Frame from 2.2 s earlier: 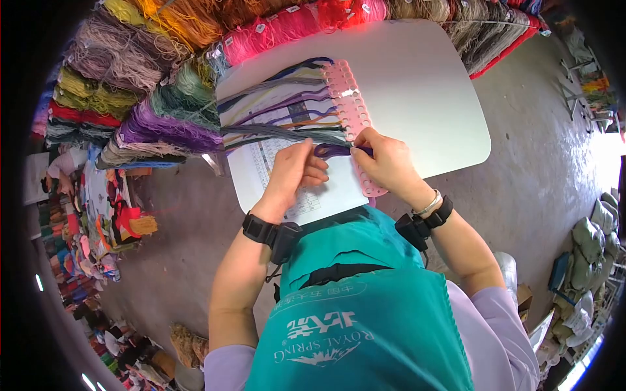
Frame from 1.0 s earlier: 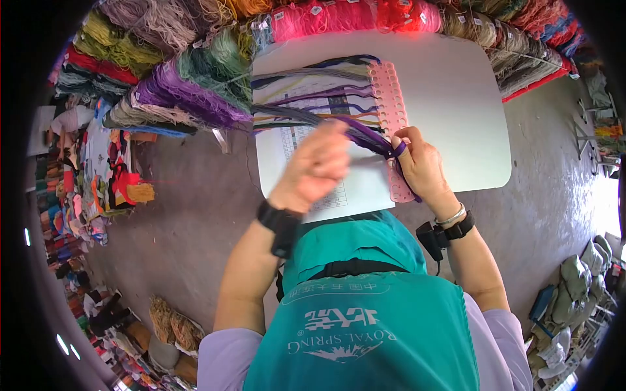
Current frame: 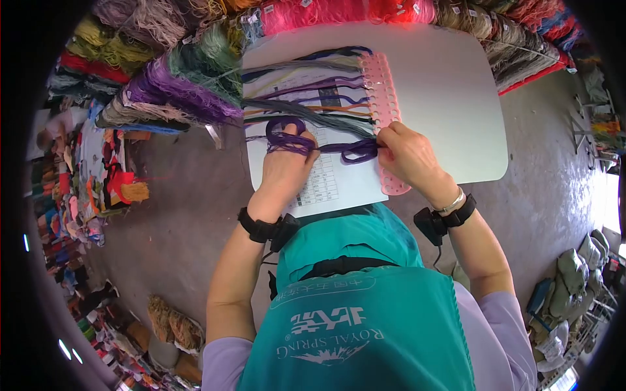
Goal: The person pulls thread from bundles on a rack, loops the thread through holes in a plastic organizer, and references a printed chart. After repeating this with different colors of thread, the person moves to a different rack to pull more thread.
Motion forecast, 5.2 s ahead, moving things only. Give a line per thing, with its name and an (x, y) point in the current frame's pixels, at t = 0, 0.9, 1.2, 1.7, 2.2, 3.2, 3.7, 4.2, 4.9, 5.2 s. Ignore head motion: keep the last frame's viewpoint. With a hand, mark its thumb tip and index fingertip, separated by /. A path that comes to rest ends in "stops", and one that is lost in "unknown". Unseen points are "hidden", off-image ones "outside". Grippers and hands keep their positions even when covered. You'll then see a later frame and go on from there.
pink plastic thread organizer: (386, 117) (386, 117) (386, 114) (385, 112) (402, 106) stops
dark purple thread bunch: (298, 144) (278, 148) (292, 89) (321, 74) stops
left hand: (314, 153)/(310, 145) (238, 147)/(229, 149) (225, 75)/(220, 47) (289, 157)/(286, 138) (289, 157)/(284, 133) (291, 156)/(278, 119) (288, 158)/(284, 137) (290, 159)/(287, 143) (290, 162)/(289, 146) (292, 165)/(292, 149)
right hand: (385, 151)/(383, 141) (379, 152)/(383, 133) (379, 149)/(380, 129) (380, 143)/(376, 128) (392, 132)/(389, 118) (393, 132)/(389, 120) unknown

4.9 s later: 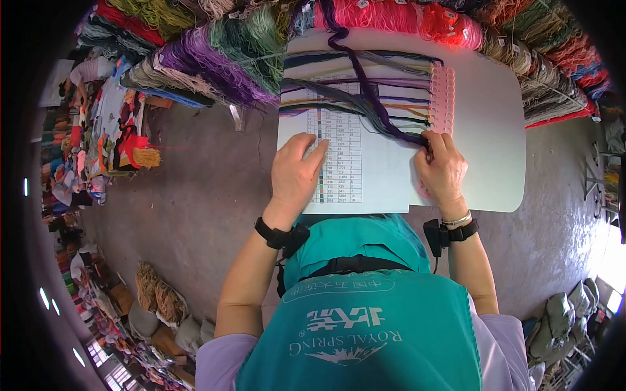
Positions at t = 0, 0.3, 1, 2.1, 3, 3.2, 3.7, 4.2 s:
pink plastic thread organizer: (442, 127) (442, 127) (442, 128) (421, 120) (419, 117) (418, 117) (420, 117) (422, 121)
thin lavender thread: hidden hidden hidden hidden (192, 52) (193, 51) (183, 52) (191, 126)
left hand: (322, 158)/(325, 142) (323, 162)/(327, 145) (324, 162)/(329, 145) (194, 52)/(192, 53) (193, 51)/(192, 52) (191, 52)/(190, 55) (180, 59)/(180, 60) (170, 226)/(171, 227)
right hand: (426, 149)/(426, 137) (426, 149)/(426, 137) (427, 149)/(426, 138) (404, 152)/(405, 138) stops

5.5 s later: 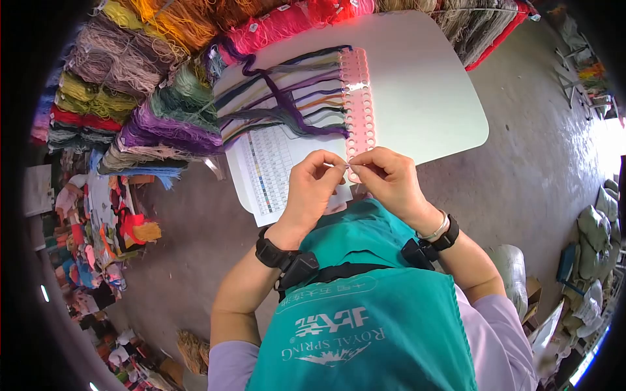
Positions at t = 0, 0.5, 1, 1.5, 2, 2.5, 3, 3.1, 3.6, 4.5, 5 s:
pink plastic thread organizer: (360, 115) (355, 112) (355, 109) (356, 112) (352, 112) (351, 111) (351, 111) (351, 112) (351, 114) (373, 107) (378, 94)
printed paper chart: (289, 156) (289, 156) (289, 156) (289, 156) (289, 156) (289, 156) (289, 156) (289, 156) (289, 156) (298, 160) (308, 159)
thin lavender thread: (347, 165) (353, 145) (355, 143) (344, 147) (361, 138) (274, 139) (266, 138) (266, 138) (266, 138) (285, 142) (289, 140)
left hand: (342, 166)/(345, 165) (346, 149)/(351, 142) (351, 143)/(354, 148) (330, 144)/(336, 147) (353, 147)/(361, 150) (212, 139)/(207, 152) (210, 162)/(211, 153) (235, 173)/(236, 162) (256, 182)/(254, 165) (262, 188)/(261, 172) (273, 188)/(273, 170)
right hand: (357, 169)/(355, 160) (363, 142)/(363, 140) (358, 142)/(358, 143) (351, 147)/(360, 139) (352, 133)/(357, 129) (353, 143)/(358, 125) (352, 146)/(355, 126) (351, 147)/(355, 127) (351, 137)/(358, 105) (379, 133)/(390, 100) (388, 123)/(393, 92)

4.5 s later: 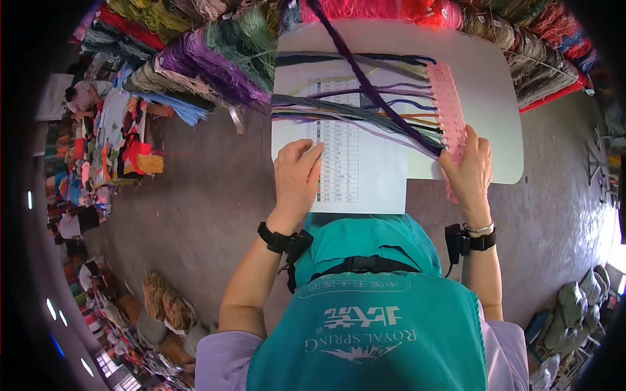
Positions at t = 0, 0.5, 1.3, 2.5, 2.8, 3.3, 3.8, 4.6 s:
pink plastic thread organizer: (452, 127) (458, 116) (473, 85) (493, 105) stops
printed paper chart: (356, 146) (365, 148) (428, 151) (437, 150) stops
dark purple thread bunch: (364, 80) (364, 73) (407, 66) (414, 48) stops
thin lavender thread: (357, 125) (358, 124) (413, 123) hidden hidden hidden hidden hidden
left hand: (317, 162)/(322, 146) (328, 167)/(337, 149) (420, 173)/(427, 154) (526, 76)/(524, 61) (522, 46)/(524, 34) (510, 37)/(515, 27) stops
right hand: (449, 154)/(469, 127) (458, 146)/(472, 120) (495, 116)/(493, 90) (524, 57)/(522, 55) (521, 54)/(519, 52) stops

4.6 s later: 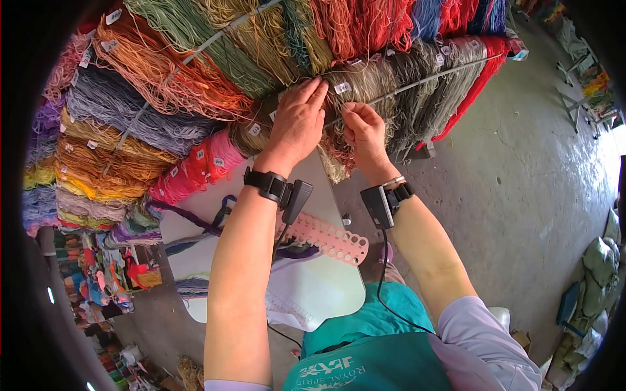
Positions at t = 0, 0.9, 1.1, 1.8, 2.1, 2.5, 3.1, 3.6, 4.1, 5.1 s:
pink plastic thread organizer: (315, 234) (315, 234) (315, 234) (315, 234) (315, 234) (315, 234) (315, 234) (301, 240) (296, 240) (296, 247)
beige-gray thread strands: (344, 106) (343, 109) (347, 109) (342, 178) (339, 209) (335, 259) (328, 235) (328, 259) (325, 264) (308, 277)
left hand: (321, 109)/(324, 82) (320, 113)/(329, 81) (320, 113)/(330, 81) (323, 112)/(329, 81) (321, 141)/(329, 109) (319, 289)/(316, 269) (308, 276)/(315, 265) (320, 284)/(318, 275) (312, 286)/(311, 274) (293, 290)/(297, 289)
right hand: (344, 110)/(345, 108) (345, 112)/(345, 111) (347, 112)/(345, 112) (509, 292)/(509, 294) (469, 240)/(467, 235) (343, 277)/(336, 271) (334, 243)/(330, 238) (330, 269)/(330, 268) (323, 277)/(322, 273) (315, 285)/(317, 272)

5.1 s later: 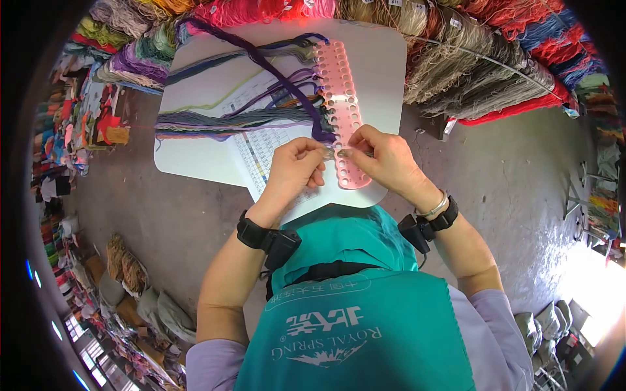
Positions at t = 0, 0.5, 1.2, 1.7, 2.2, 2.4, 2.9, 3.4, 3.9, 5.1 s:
pink plastic thread organizer: (343, 111) (341, 109) (342, 110) (342, 107) (341, 108) (340, 108) (340, 107) (344, 101) (349, 93) (577, 281)
printed paper chart: (276, 147) (276, 147) (276, 147) (276, 147) (276, 147) (276, 147) (276, 147) (276, 147) (289, 158) (497, 190)
dark purple thread bunch: (274, 72) (274, 72) (274, 72) (274, 72) (274, 72) (274, 72) (274, 72) (274, 72) (276, 80) (572, 229)
thin lavender thread: (256, 129) (256, 129) (256, 129) (256, 129) (256, 129) (256, 129) (256, 129) (256, 129) (260, 126) (556, 224)
beige-gray thread strands: (331, 152) (344, 160) (338, 156) (247, 139) (252, 120) (252, 120) (252, 120) (252, 120) (260, 121) (566, 247)
left hand: (321, 151)/(324, 153) (339, 164)/(345, 173) (324, 153)/(324, 158) (136, 135)/(143, 131) (253, 176)/(253, 161) (258, 179)/(257, 162) (261, 185)/(263, 166) (266, 191)/(269, 170) (266, 198)/(254, 197) (473, 197)/(467, 197)
right hand: (351, 154)/(358, 143) (338, 155)/(358, 144) (350, 161)/(355, 134) (350, 167)/(349, 138) (347, 166)/(345, 139) (347, 166)/(344, 138) (349, 165)/(345, 138) (360, 156)/(355, 131) (374, 143)/(389, 110) (564, 285)/(565, 284)

